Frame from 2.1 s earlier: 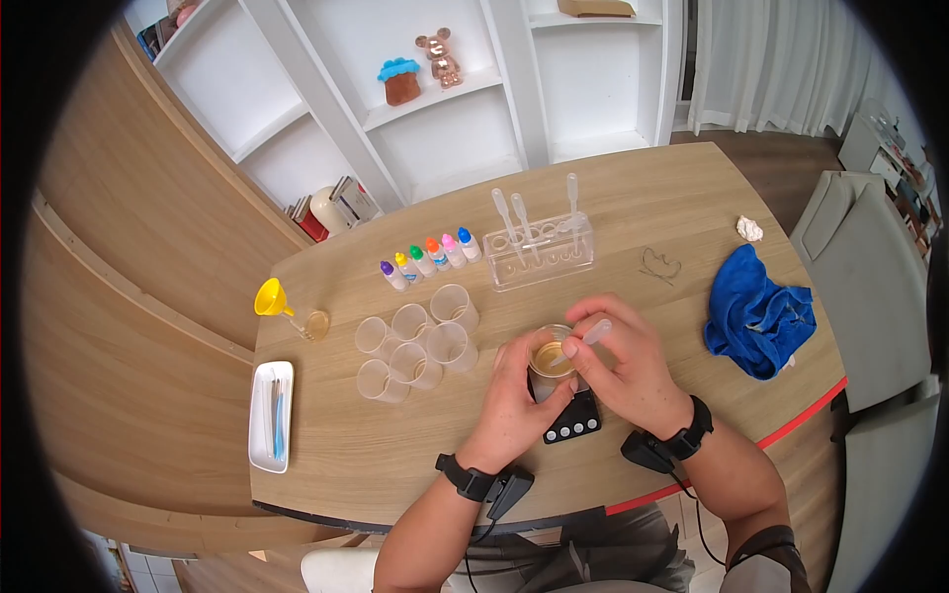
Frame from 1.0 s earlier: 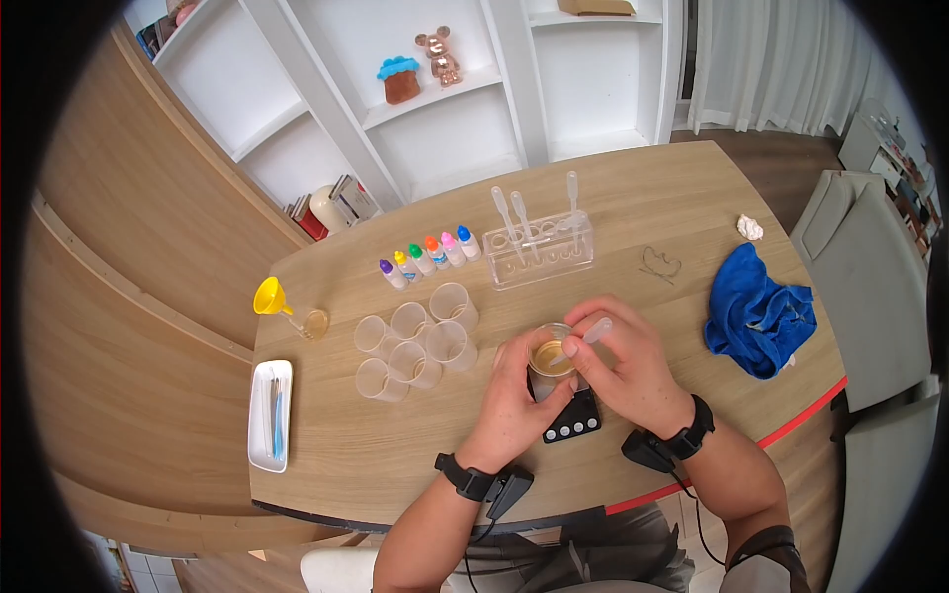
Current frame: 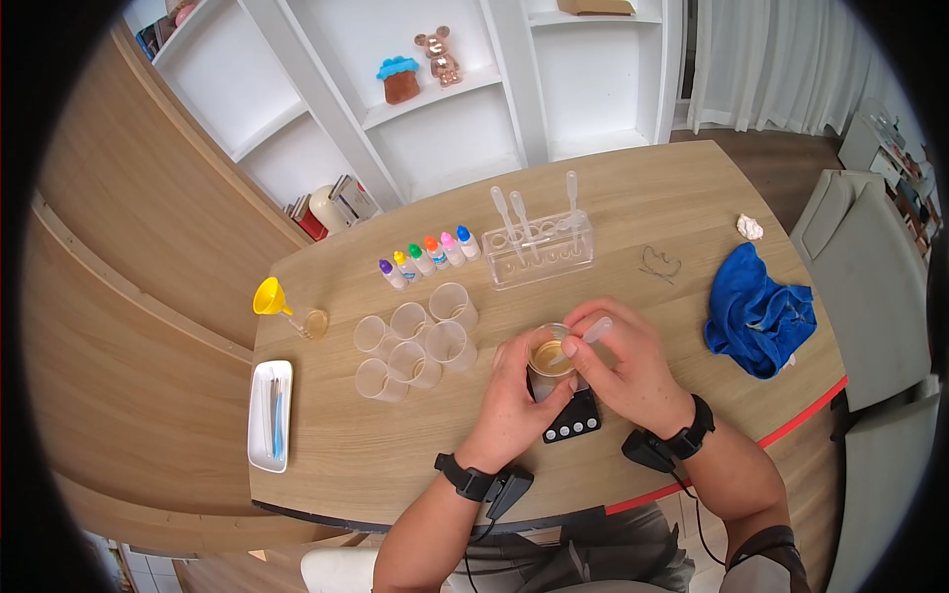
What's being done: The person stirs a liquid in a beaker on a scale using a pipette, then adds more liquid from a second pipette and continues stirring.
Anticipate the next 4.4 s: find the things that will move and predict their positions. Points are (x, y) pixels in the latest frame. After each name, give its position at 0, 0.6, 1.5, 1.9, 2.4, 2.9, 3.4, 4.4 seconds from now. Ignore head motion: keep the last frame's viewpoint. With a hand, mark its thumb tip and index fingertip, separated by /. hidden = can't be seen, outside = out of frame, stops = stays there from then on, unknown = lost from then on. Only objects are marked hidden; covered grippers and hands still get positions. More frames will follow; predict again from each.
clear plastic pipette: (590, 335) (590, 335) (585, 339) (587, 337) (582, 341) (569, 322) (581, 331) (568, 335)
right hand: (567, 345)/(579, 341) (568, 346)/(580, 341) (564, 347)/(576, 341) (565, 343)/(576, 336) (560, 347)/(567, 340) (545, 329)/(555, 329) (558, 337)/(569, 331) (552, 346)/(566, 332)

